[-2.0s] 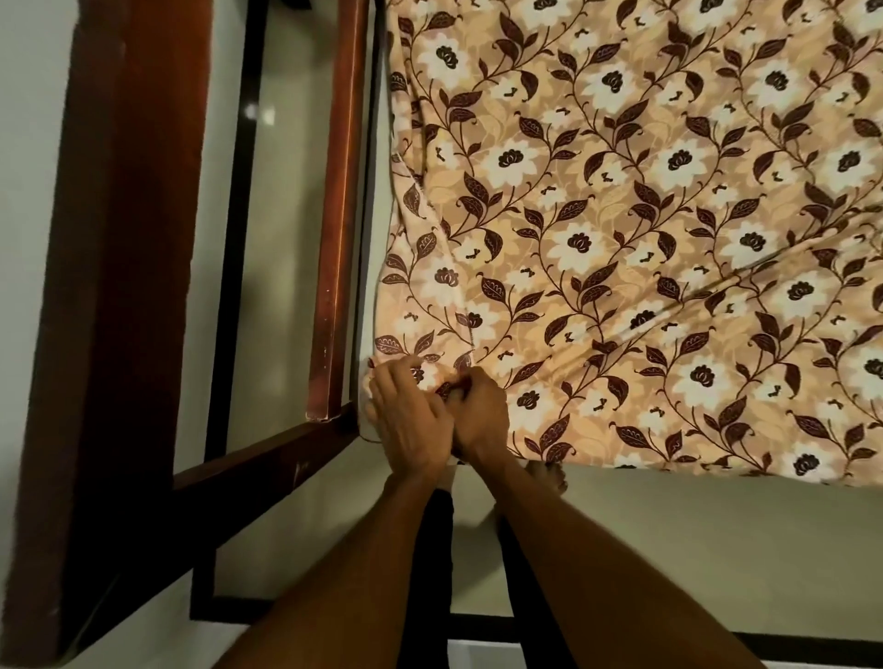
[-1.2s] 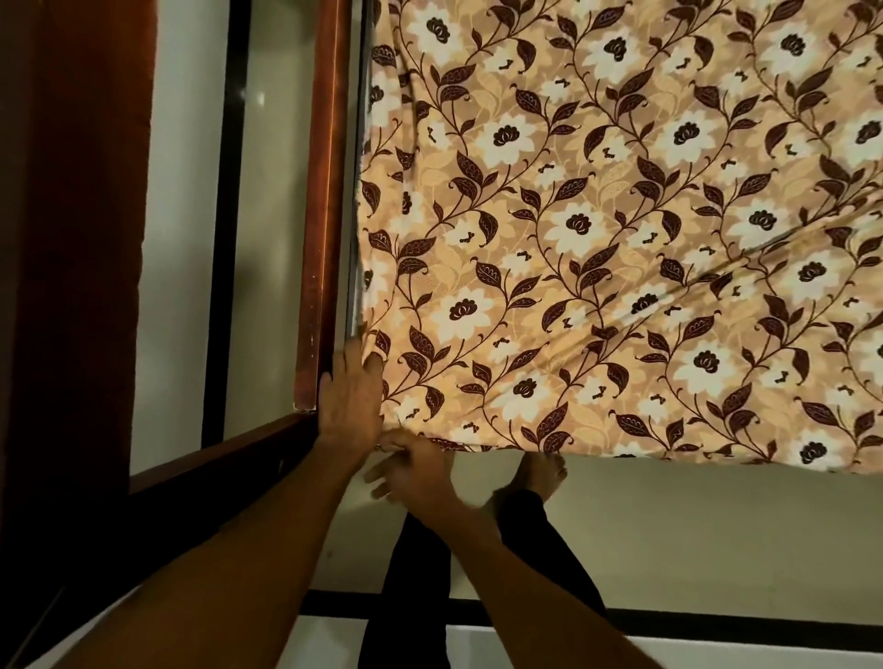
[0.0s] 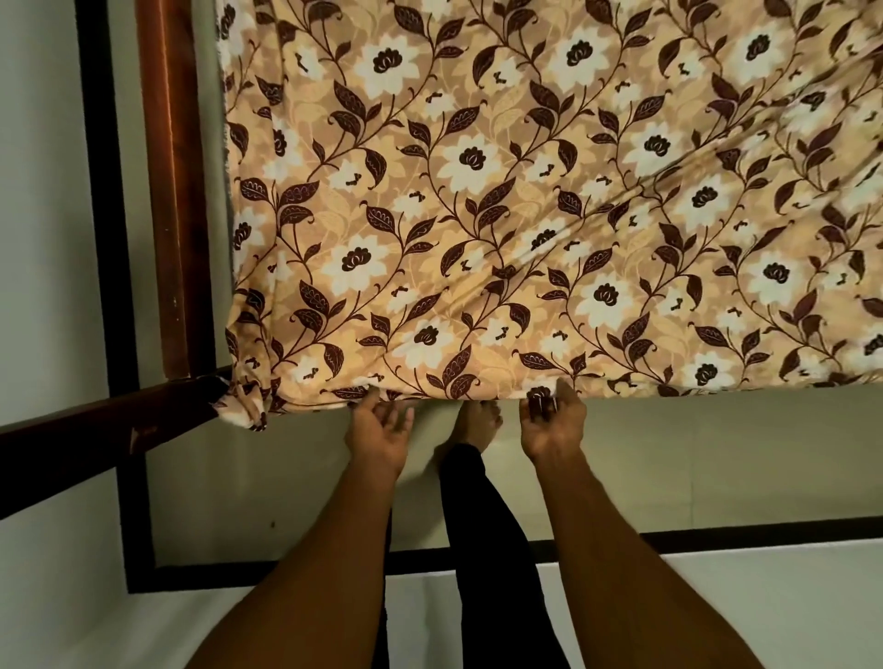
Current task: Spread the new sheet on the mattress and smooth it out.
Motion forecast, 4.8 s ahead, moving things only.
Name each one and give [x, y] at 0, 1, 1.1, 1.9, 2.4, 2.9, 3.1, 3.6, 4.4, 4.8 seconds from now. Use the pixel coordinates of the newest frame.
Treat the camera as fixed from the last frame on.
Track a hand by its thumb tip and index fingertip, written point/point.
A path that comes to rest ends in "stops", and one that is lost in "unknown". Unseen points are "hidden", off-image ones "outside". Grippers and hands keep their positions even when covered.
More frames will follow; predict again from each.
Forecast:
peach floral bed sheet: [566, 193] [542, 218] [531, 207] [453, 219] [437, 211] [430, 211] [417, 211] [414, 221] [402, 203] [412, 198]
left hand: [381, 397]/[382, 393] [319, 435]/[326, 443] [295, 409]/[304, 415] [215, 455]/[233, 453] [263, 400]/[274, 398] [248, 428]/[261, 424] [277, 404]/[281, 396] [257, 411]/[268, 409] [249, 378]/[274, 356] [248, 378]/[270, 351]
right hand: [553, 385]/[547, 384] [569, 414]/[561, 419] [542, 405]/[537, 405] [276, 356]/[271, 350] [225, 322]/[237, 305] [226, 327]/[253, 317] [227, 349]/[240, 321] [223, 338]/[199, 316] [231, 353]/[246, 337] [236, 356]/[228, 340]

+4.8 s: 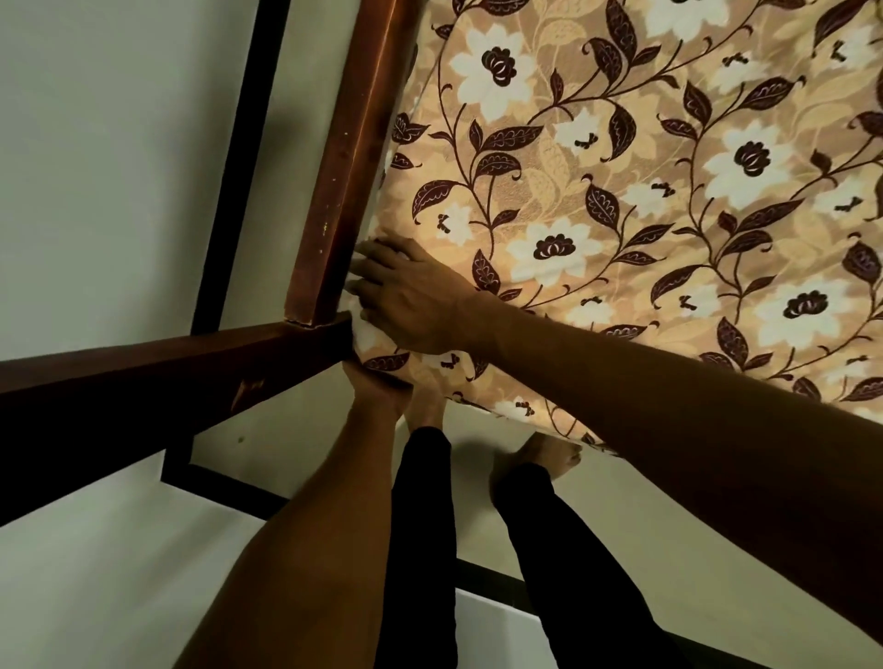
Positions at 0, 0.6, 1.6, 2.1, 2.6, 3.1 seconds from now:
peach floral bed sheet: [648, 186] [715, 209] [822, 176] [845, 200] outside outside
left hand: [357, 334]/[391, 312] [355, 363]/[369, 358] [442, 218]/[440, 202] [470, 218]/[429, 158] [613, 344]/[602, 333] [523, 321]/[509, 342]
right hand: [363, 313]/[355, 287] [411, 314]/[389, 283] [454, 305]/[459, 298] [474, 375]/[490, 356] [557, 407]/[573, 382] [524, 445]/[522, 440]

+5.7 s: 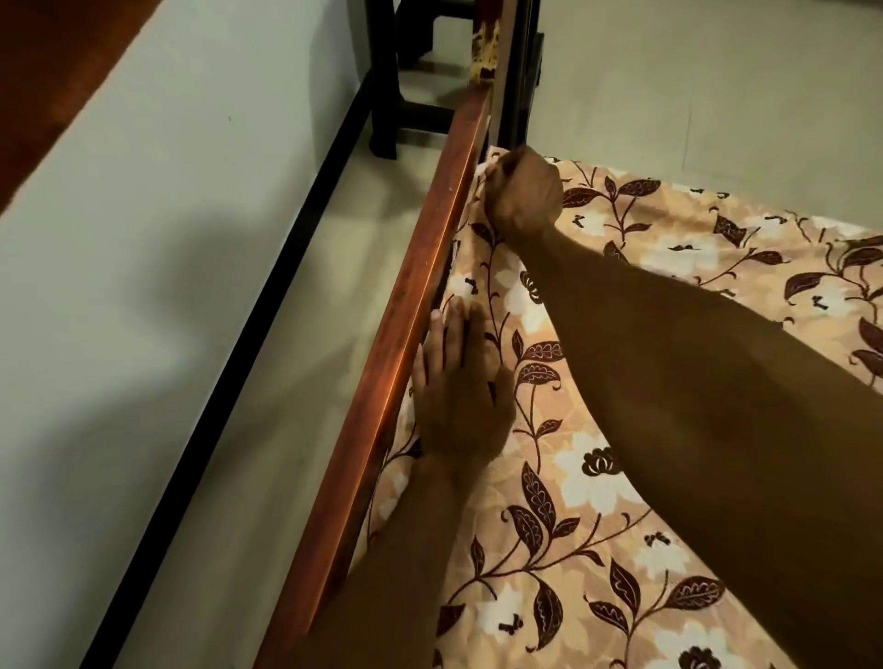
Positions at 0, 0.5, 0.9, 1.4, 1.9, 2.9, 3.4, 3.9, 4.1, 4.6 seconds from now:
peach floral bed sheet: [607, 455] [591, 440] [604, 428] [735, 422] [770, 499] outside outside outside outside outside
left hand: [500, 357]/[469, 305] [497, 366]/[460, 316] [494, 361]/[454, 316] [499, 378]/[464, 326] [502, 470]/[447, 399] outside outside outside outside outside
right hand: [495, 160]/[502, 161] [524, 114]/[539, 109] [497, 183]/[526, 148] [489, 326]/[523, 277] [462, 387]/[489, 330] outside outside outside outside outside

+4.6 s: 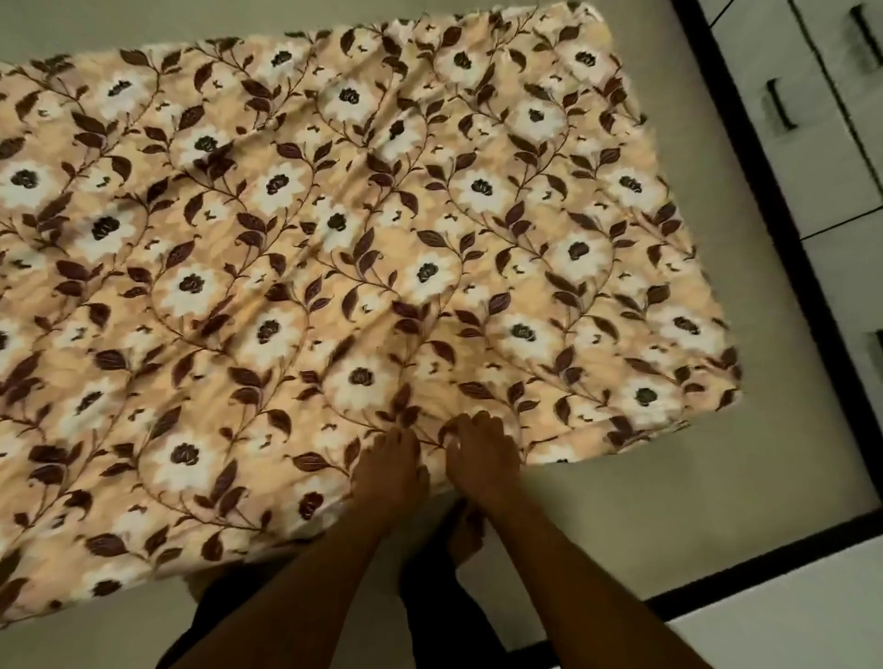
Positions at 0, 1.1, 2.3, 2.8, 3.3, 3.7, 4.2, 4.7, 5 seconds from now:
peach floral bed sheet: [317, 283] [438, 223] [545, 268] [561, 273] [549, 265] [575, 267] [544, 267] [558, 247] [559, 238]
left hand: [425, 465]/[410, 447] [610, 374]/[585, 358] [687, 453]/[683, 442] [731, 407]/[732, 402] [687, 424]/[680, 422] [675, 429]/[668, 400] [671, 417]/[660, 407] [690, 424]/[672, 438] [689, 319]/[649, 323]
right hand: [452, 444]/[458, 427] [666, 296]/[646, 279] [730, 318]/[735, 332] [739, 363]/[742, 367] [739, 354]/[745, 362] [706, 325]/[697, 344] [699, 320]/[682, 336] [706, 279]/[698, 277] [718, 250]/[686, 223]

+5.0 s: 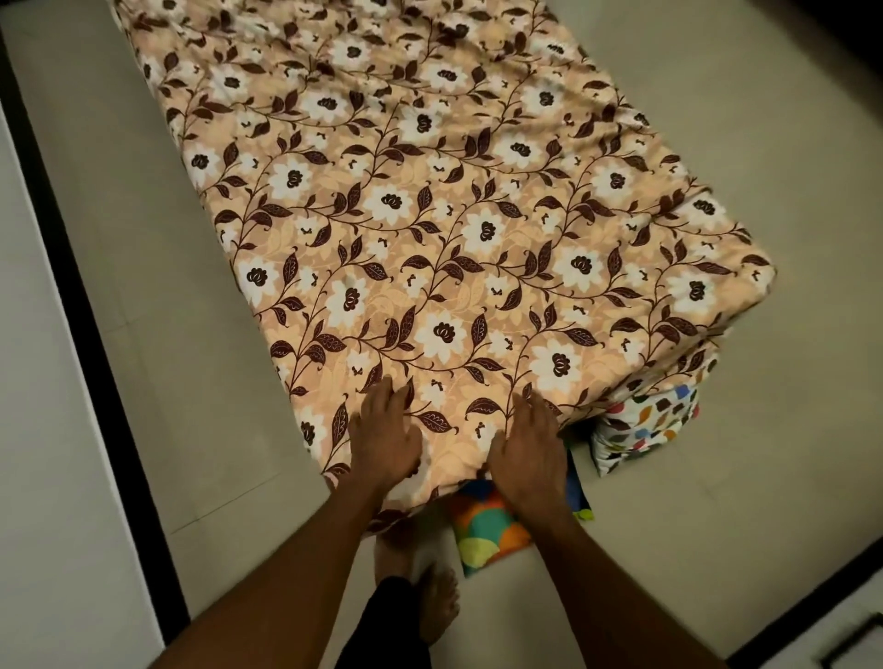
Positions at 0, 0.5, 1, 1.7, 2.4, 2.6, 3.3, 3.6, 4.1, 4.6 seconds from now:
peach floral bed sheet: [428, 221] [436, 214] [510, 199] [535, 176] [568, 199] [571, 219] [568, 239] [571, 244] [569, 247] [554, 243]
left hand: [415, 423]/[402, 383] [490, 427]/[475, 377] [669, 329]/[634, 300] [802, 276]/[767, 272] [773, 311]/[773, 305] [741, 317]/[748, 308] [732, 327]/[733, 323] [737, 317]/[726, 316] [726, 318]/[710, 300] [707, 323]/[692, 324]
right hand: [499, 433]/[523, 394] [518, 408]/[520, 380] [683, 317]/[671, 303] [779, 262]/[777, 265] [787, 272]/[784, 278] [762, 272]/[756, 275] [739, 239]/[744, 249] [731, 226]/[736, 235] [732, 258]/[731, 281] [740, 277]/[742, 275]

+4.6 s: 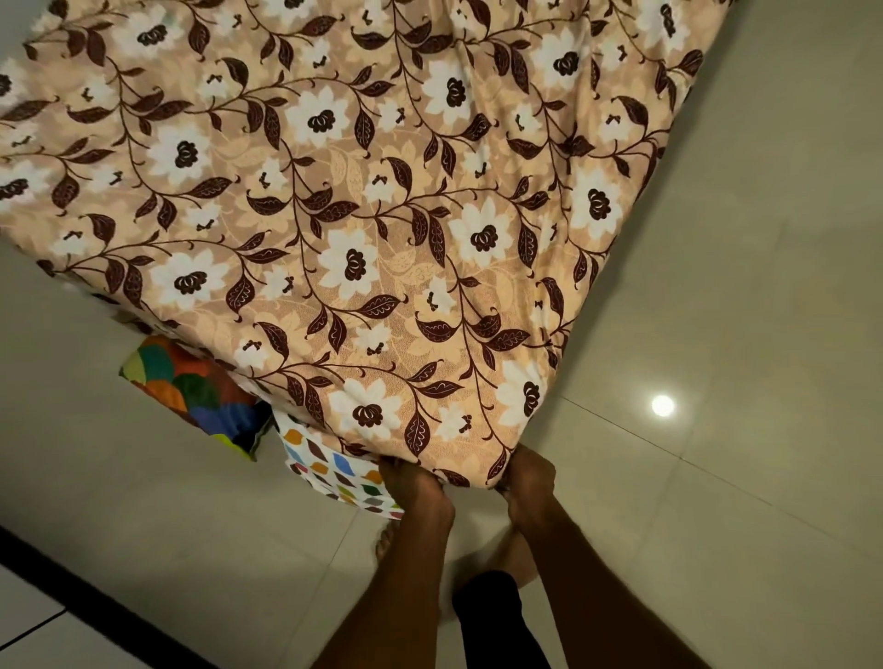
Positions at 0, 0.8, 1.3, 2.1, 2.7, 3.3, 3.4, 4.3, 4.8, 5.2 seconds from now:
peach floral bed sheet: [366, 200] outside outside outside outside [510, 34] [518, 39] outside outside outside
left hand: [401, 439]/[410, 430] [548, 306]/[518, 265] [669, 113]/[654, 96] outside [765, 10]/outside [727, 101]/[742, 95] [722, 117]/[726, 110] [735, 1]/outside outside outside
right hand: [504, 458]/[499, 455] [597, 300]/[612, 262] [733, 36]/[739, 6] outside outside outside outside outside outside outside

